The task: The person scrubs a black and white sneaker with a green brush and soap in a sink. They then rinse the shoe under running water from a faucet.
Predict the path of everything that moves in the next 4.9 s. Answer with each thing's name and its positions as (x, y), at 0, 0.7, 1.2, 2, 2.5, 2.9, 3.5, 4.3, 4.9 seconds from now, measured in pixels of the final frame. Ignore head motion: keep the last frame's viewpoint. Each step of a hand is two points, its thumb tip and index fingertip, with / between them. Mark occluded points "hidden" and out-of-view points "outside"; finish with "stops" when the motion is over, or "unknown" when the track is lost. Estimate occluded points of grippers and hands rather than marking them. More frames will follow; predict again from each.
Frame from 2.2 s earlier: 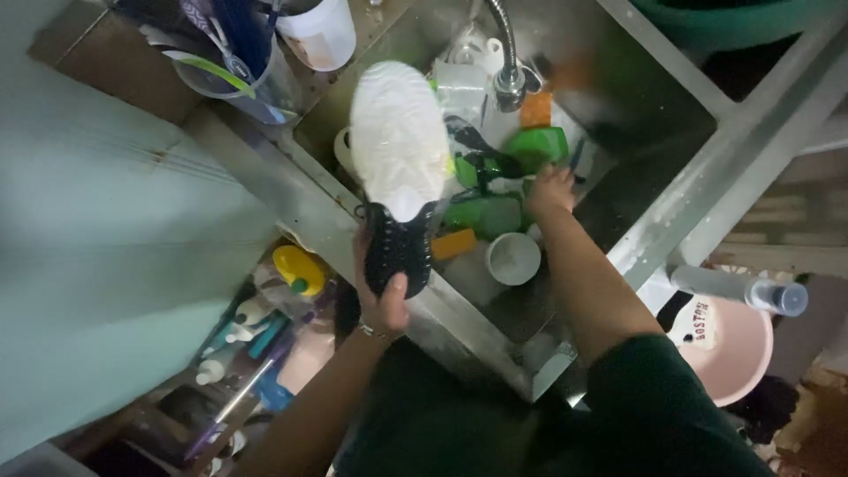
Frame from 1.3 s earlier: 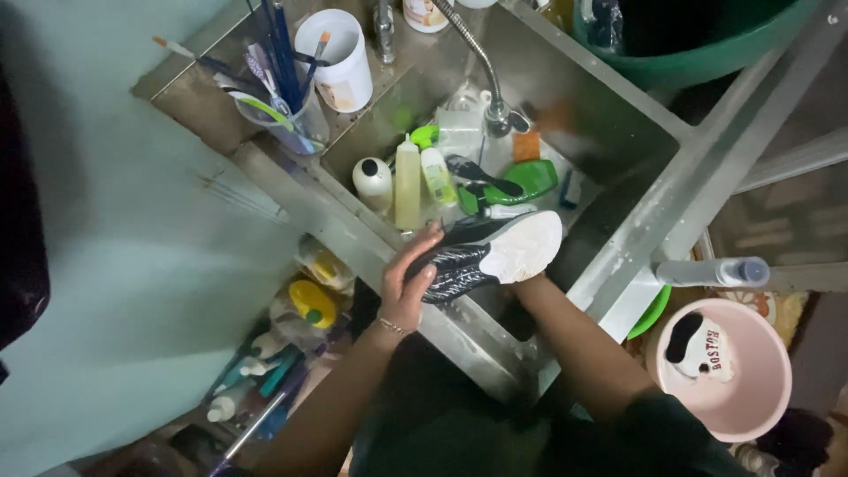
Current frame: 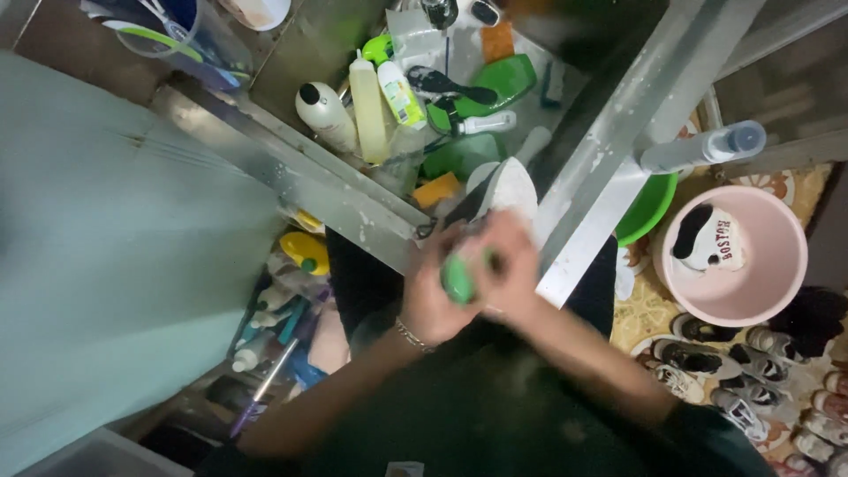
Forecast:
black and white sneaker: (493, 215) (476, 225) (476, 229) (461, 246) (428, 290) (410, 312) (412, 295) (415, 287) (402, 297)
green scrub brush: (461, 276) (480, 268) (475, 289) (470, 241) (484, 215) (433, 268) (459, 276) (472, 254) (447, 244)
left hand: (488, 277)/(466, 231) (478, 286)/(451, 232) (475, 289)/(448, 236) (474, 285)/(453, 240) (427, 346)/(395, 296) (416, 349)/(384, 301) (418, 344)/(380, 301) (422, 336)/(380, 295) (384, 341)/(365, 304)
right hand: (464, 244)/(470, 252) (475, 229)/(479, 245) (474, 244)/(481, 262) (482, 207)/(484, 227) (488, 190)/(495, 212) (443, 223)/(450, 237) (454, 256)/(459, 261) (482, 229)/(479, 251) (451, 222)/(452, 233)

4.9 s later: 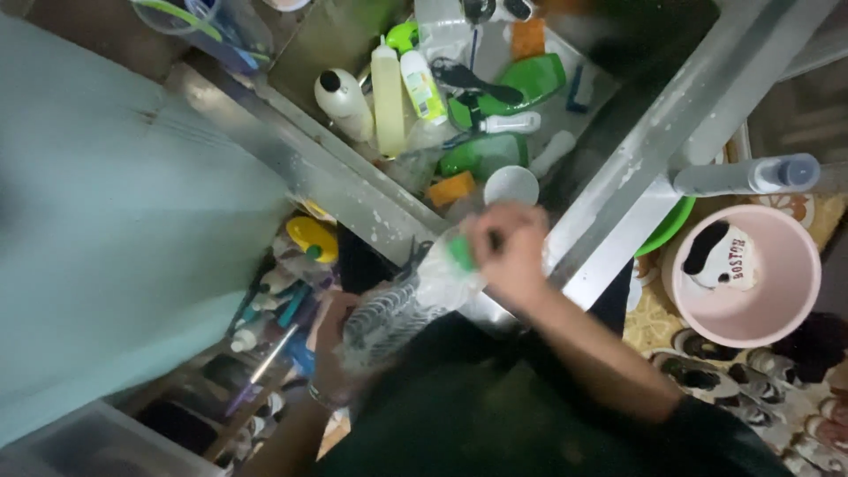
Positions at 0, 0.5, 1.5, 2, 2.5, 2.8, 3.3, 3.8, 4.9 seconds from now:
black and white sneaker: (413, 302) (423, 296) (407, 197) (433, 209) (457, 254) (452, 269) (442, 269) (440, 258) (455, 210)
green scrub brush: (464, 250) (480, 212) (507, 190) (521, 179) (503, 233) (496, 256) (510, 217) (502, 190) (474, 289)
left hand: (392, 347)/(375, 306) (398, 335)/(379, 307) (432, 277)/(420, 231) (457, 279)/(419, 240) (477, 322)/(448, 271) (464, 341)/(447, 291) (461, 343)/(424, 318) (434, 329)/(418, 280) (473, 297)/(447, 250)
right hand: (471, 229)/(470, 240) (486, 184)/(484, 199) (506, 211)/(510, 211) (543, 205)/(524, 157) (510, 199)/(518, 211) (496, 219)/(504, 234) (513, 182)/(521, 197) (505, 158)/(508, 173) (474, 250)/(483, 268)

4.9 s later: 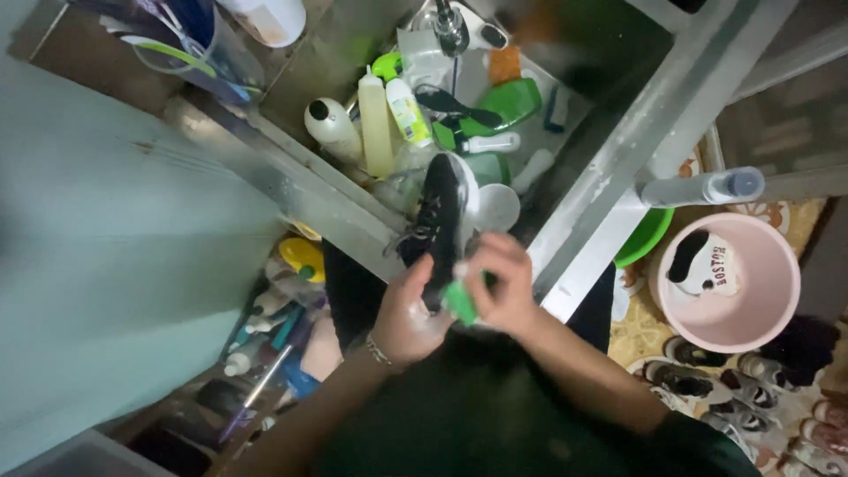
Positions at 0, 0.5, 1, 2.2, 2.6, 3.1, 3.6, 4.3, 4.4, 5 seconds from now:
black and white sneaker: (441, 225) (436, 224) (437, 230) (433, 242) (439, 238) (444, 220) (492, 240) (459, 268) (450, 272) (451, 255)
green scrub brush: (461, 299) (479, 265) (495, 272) (477, 203) (494, 190) (521, 167) (514, 216) (543, 188) (495, 239) (472, 278)
left hand: (462, 308)/(435, 264) (472, 310)/(443, 267) (473, 313)/(449, 276) (431, 312)/(420, 291) (423, 303)/(420, 292) (449, 254)/(427, 241) (516, 245)/(492, 250) (492, 211)/(463, 218) (486, 193)/(467, 204) (497, 187)/(473, 192)
right hand: (459, 263)/(468, 279) (499, 233)/(499, 249) (511, 243)/(511, 255) (482, 223)/(485, 219) (483, 223)/(486, 221) (509, 191)/(520, 146) (533, 186)/(544, 204) (564, 160)/(572, 183) (499, 213)/(511, 218) (467, 251)/(483, 262)

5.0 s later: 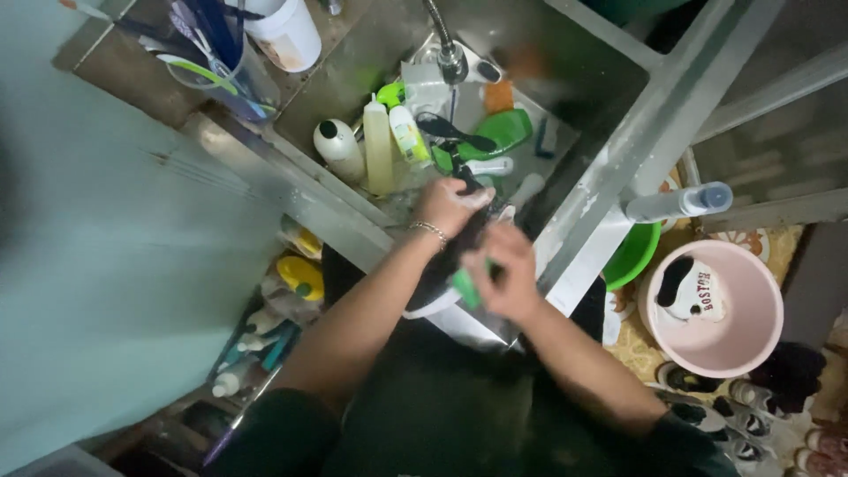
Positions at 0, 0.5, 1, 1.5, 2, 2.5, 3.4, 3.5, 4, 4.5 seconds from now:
black and white sneaker: (448, 262) (452, 261) (450, 254) (448, 253) (448, 256) (446, 261) (403, 243) (403, 246) (406, 249) (440, 252)
green scrub brush: (468, 285) (484, 262) (476, 282) (442, 328) (473, 273) (469, 274) (542, 136) stops
black handled brush: (453, 131) (453, 131) (453, 131) (453, 131) (453, 131) (453, 131) (453, 131) (451, 134) (476, 146) hidden
left hand: (492, 198)/(469, 204) (473, 198)/(456, 205) (466, 194)/(448, 195) (467, 192)/(446, 194) (461, 189)/(438, 188) (474, 198)/(451, 197) (391, 264)/(378, 241) (392, 267)/(380, 260) (391, 251)/(366, 251) (408, 253)/(416, 272)
right hand: (464, 253)/(479, 264) (488, 228)/(498, 245) (485, 246)/(487, 261) (436, 302)/(444, 306) (481, 238)/(484, 255) (466, 257)/(469, 255) (471, 167)/(474, 135) (466, 173)/(471, 138) (492, 171)/(489, 162) (476, 210)/(482, 215)

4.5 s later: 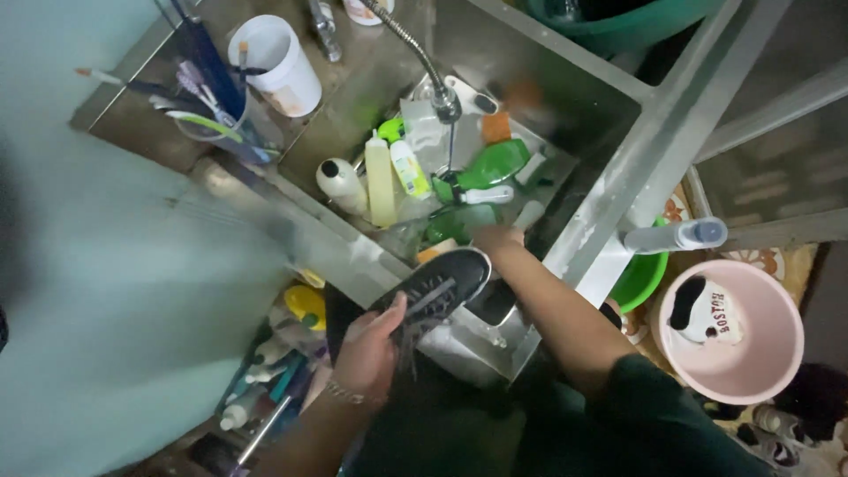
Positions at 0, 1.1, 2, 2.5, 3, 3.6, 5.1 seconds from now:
black and white sneaker: (431, 294) (474, 311) (463, 292) (467, 288) stops
black handled brush: hidden (528, 309) (496, 294) (432, 329) (428, 310) (440, 315) (484, 304)
left hand: (399, 297)/(408, 314) (480, 361)/(463, 354) (502, 388)/(480, 319) (452, 385)/(473, 356) (471, 370)/(476, 329) (492, 375)/(485, 352) (383, 311)/(416, 285)
right hand: (473, 244)/(479, 247) (525, 323)/(526, 316) (511, 304)/(516, 318) (470, 351)/(465, 353) (468, 326)/(466, 318) (481, 344)/(477, 335) (529, 315)/(526, 319)

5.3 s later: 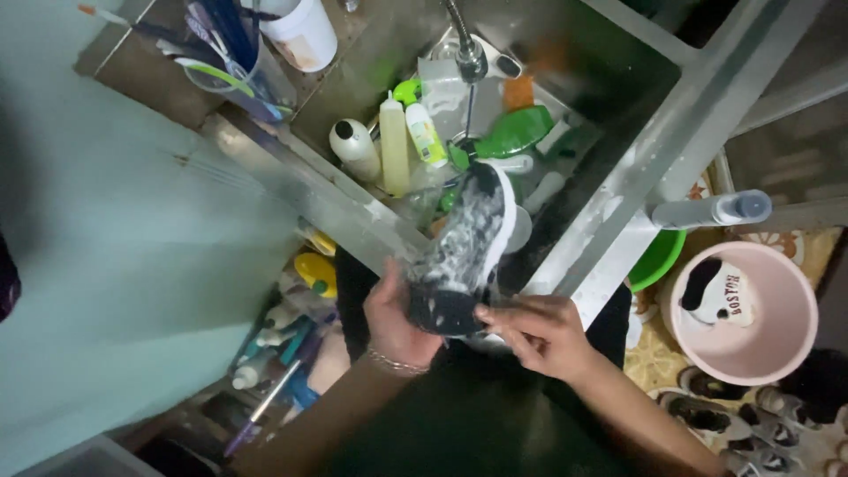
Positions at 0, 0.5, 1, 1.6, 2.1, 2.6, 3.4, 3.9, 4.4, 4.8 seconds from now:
black and white sneaker: (466, 241) (466, 243) (493, 249) (447, 277) (458, 282) (488, 266) (476, 257) (465, 249) (478, 237) (528, 239)
black handled brush: (454, 314) (500, 251) (538, 222) (528, 231) (555, 242) (543, 255) (475, 332) (478, 303) (539, 249) (507, 275)
left hand: (389, 257)/(426, 234) (393, 243)/(427, 253) (430, 258)/(479, 264) (462, 334)/(459, 322) (478, 342)/(470, 329) (421, 306)/(427, 319) (424, 216)/(439, 270) (483, 329)/(441, 309) (513, 307)/(489, 241) (465, 267)/(468, 258)
right hand: (494, 322)/(482, 316) (524, 268)/(515, 263) (570, 258)/(560, 258) (549, 269)/(542, 263) (563, 280)/(550, 273) (565, 292)/(558, 281) (513, 323)/(504, 320) (527, 319)/(521, 319) (571, 291)/(568, 292) (556, 300)/(550, 306)

